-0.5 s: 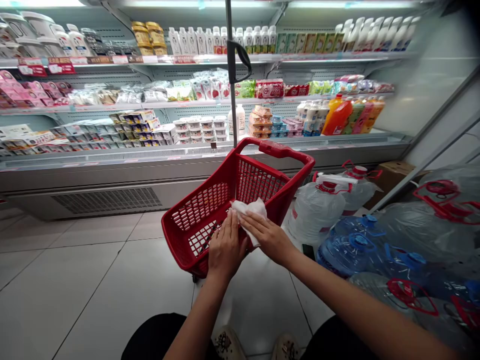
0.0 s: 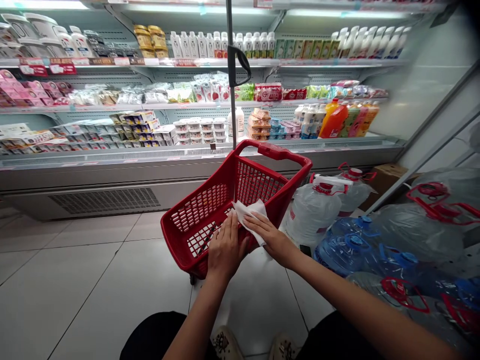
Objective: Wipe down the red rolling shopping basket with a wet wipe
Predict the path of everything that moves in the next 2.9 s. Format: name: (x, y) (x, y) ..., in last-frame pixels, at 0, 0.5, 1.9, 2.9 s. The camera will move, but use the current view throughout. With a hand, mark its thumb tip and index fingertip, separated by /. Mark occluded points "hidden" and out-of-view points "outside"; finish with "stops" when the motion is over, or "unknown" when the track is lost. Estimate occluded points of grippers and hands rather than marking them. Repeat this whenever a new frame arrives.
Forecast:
red rolling shopping basket: (233, 208) (233, 210) (240, 205) (247, 197)
white wet wipe: (251, 217) (273, 197) (274, 193) (276, 211)
left hand: (245, 236)/(237, 213) (246, 237)/(237, 214) (219, 256)/(217, 222) (244, 240)/(233, 213)
right hand: (262, 237)/(242, 222) (274, 217)/(259, 201) (277, 209)/(265, 194) (274, 228)/(265, 214)

